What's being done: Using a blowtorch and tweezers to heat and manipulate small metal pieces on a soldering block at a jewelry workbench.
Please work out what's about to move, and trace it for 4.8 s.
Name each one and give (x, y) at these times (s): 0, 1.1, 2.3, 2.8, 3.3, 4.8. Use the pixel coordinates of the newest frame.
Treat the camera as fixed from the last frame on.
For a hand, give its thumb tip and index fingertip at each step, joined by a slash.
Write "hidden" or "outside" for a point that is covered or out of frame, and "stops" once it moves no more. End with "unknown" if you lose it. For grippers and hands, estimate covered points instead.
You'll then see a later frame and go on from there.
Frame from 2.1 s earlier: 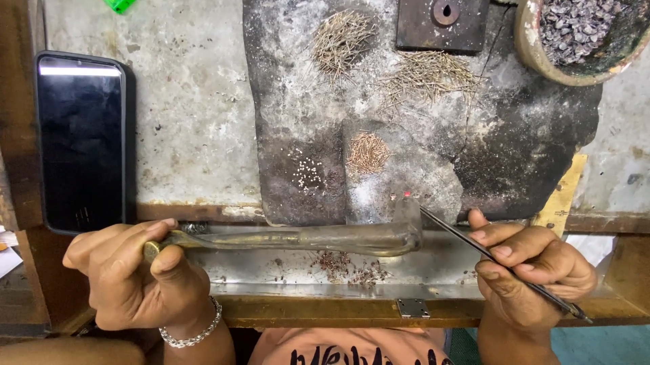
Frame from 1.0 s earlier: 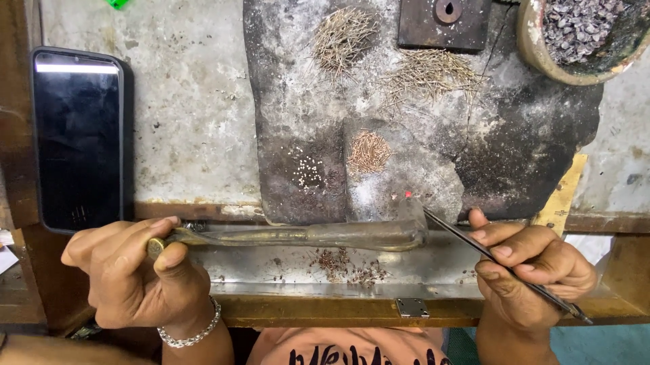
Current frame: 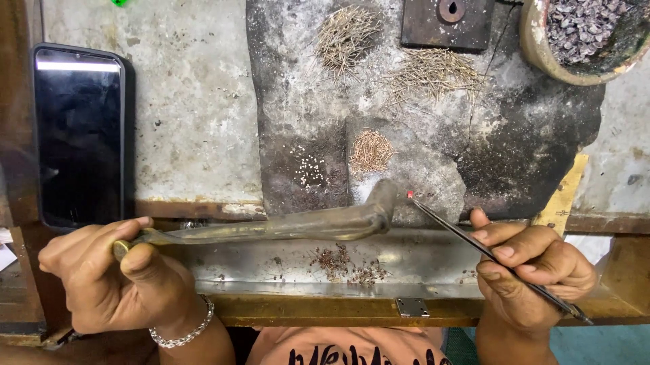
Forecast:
brass blowtorch: (262, 230) (275, 232) (278, 229) (261, 228) (250, 228) (247, 225)
steel tweezers: (501, 262) (537, 250) (530, 260) (542, 294) (584, 283) (595, 249)
left hand: (138, 254)/(134, 235) (159, 257)/(150, 233) (161, 251)/(155, 231) (142, 259)/(136, 236) (125, 265)/(122, 241) (122, 265)/(119, 241)
right hand: (491, 275)/(522, 276) (546, 243)/(567, 261) (519, 266)/(552, 270) (561, 284)/(582, 291) (463, 266)/(527, 197) (648, 310)/outside

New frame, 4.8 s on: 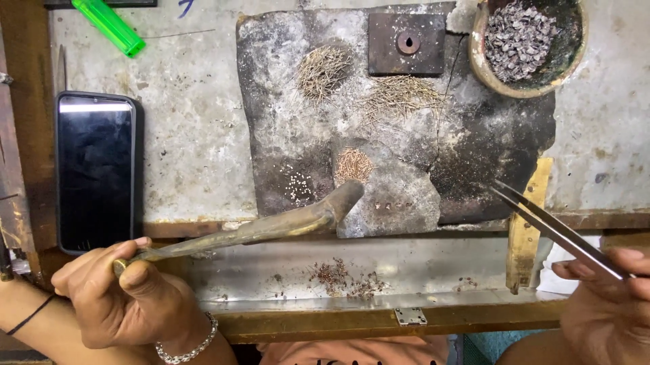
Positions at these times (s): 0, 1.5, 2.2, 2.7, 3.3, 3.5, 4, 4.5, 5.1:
brass blowtorch: (245, 234) (280, 223) (278, 236) (291, 241) stops
steel tweezers: (579, 243) (516, 282) (502, 251) (496, 257) stops
left hand: (133, 271)/(129, 253) (173, 250)/(171, 240) (170, 258)/(164, 243) (187, 256)/(181, 239) stops
right hand: (635, 298)/(638, 271) (506, 295)/(558, 314) (498, 259)/(530, 268) (495, 265)/(528, 275) stops

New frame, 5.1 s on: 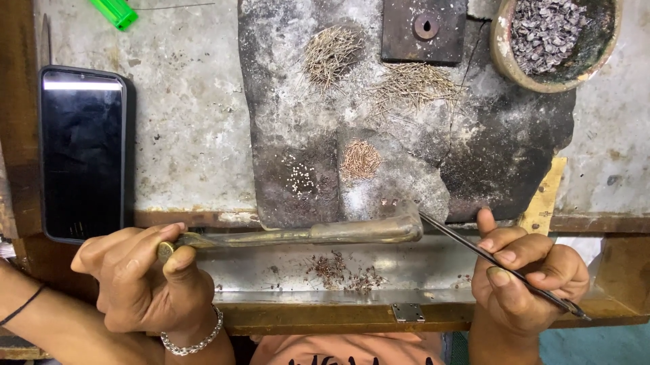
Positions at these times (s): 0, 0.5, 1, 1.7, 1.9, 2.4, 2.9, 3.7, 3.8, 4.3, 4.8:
brass blowtorch: (297, 236) (277, 234) (272, 232) (253, 225) (254, 226) (257, 224) (261, 225) (296, 238) (298, 237) (279, 235) (270, 237)
steel tweezers: (503, 266) (499, 262) (497, 260) (438, 345) (519, 287) (557, 235) (545, 261) (525, 261) (525, 262) (523, 279) (525, 284)
tiny metal jewelry piece: hidden (409, 202) (405, 202) (418, 193) (422, 191) (432, 184) hidden hidden hidden hidden hidden
left hand: (182, 253)/(175, 234) (163, 258)/(158, 236) (159, 258)/(154, 240) (143, 262)/(136, 242) (141, 261)/(136, 245) (147, 261)/(138, 241) (150, 261)/(140, 242) (183, 259)/(176, 234) (185, 258)/(178, 234) (168, 261)/(159, 243) (153, 265)/(149, 246)
right hand: (499, 274)/(532, 283) (500, 272)/(534, 284) (500, 276)/(537, 282) outside/(474, 341) (556, 289)/(555, 272) (554, 230)/(581, 251) (518, 254)/(556, 265) (520, 273)/(544, 281) (521, 271)/(547, 280) (496, 288)/(535, 293) (492, 279)/(535, 297)

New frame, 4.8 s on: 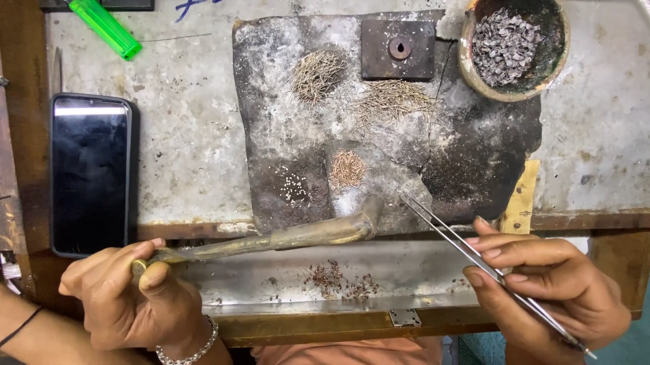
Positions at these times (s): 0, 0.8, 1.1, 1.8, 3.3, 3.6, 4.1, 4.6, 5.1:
steel tweezers: (497, 275) (529, 261) (527, 242) (541, 231) (547, 219) (544, 234) (507, 242) (509, 244) (509, 256)
right hand: (469, 273)/(505, 286) (521, 264)/(550, 264) (529, 238)/(551, 243) (530, 224)/(560, 237) (529, 218)/(568, 219) (532, 239)/(561, 233) (508, 243)/(535, 246) (507, 245)/(536, 248) (499, 266)/(534, 270)

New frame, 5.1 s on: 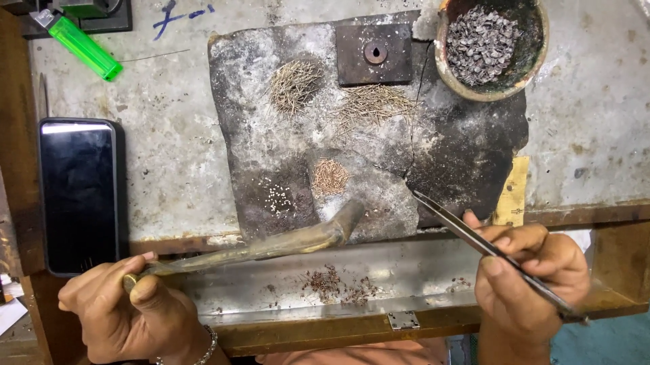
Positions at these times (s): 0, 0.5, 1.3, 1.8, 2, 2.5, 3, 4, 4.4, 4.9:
brass blowtorch: (248, 252) (246, 255) (260, 239) (268, 241) (271, 254) (287, 256) (281, 259) (288, 257) stops
steel tweezers: (500, 257) (490, 274) (497, 286) (481, 260) (482, 258) (480, 263) (472, 276) stops
left hand: (144, 280)/(139, 266) (145, 287)/(138, 271) (158, 272)/(152, 265) (165, 277)/(158, 265) (164, 283)/(158, 264) (180, 278)/(176, 259) (177, 280)/(172, 261) (183, 279)/(176, 261) stops
right hand: (490, 267)/(524, 271) (472, 275)/(512, 292) (489, 296)/(531, 310) (471, 274)/(506, 287) (475, 265)/(507, 280) (473, 272)/(504, 289) (469, 290)/(494, 294) (462, 286)/(491, 297) stops

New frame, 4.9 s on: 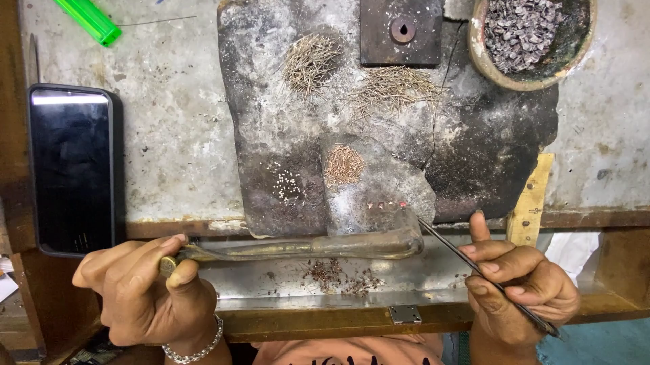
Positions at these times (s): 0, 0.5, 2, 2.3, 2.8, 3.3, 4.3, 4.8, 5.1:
brass blowtorch: (298, 248) (298, 248) (280, 248) (274, 249) (285, 259) (286, 258) (297, 250) (284, 250) (290, 251)
left hand: (187, 266)/(180, 245) (188, 267)/(180, 246) (171, 269)/(166, 247) (163, 271)/(159, 250) (171, 278)/(167, 252) (172, 274)/(170, 250) (187, 268)/(178, 247) (173, 271)/(168, 248) (177, 271)/(174, 247)

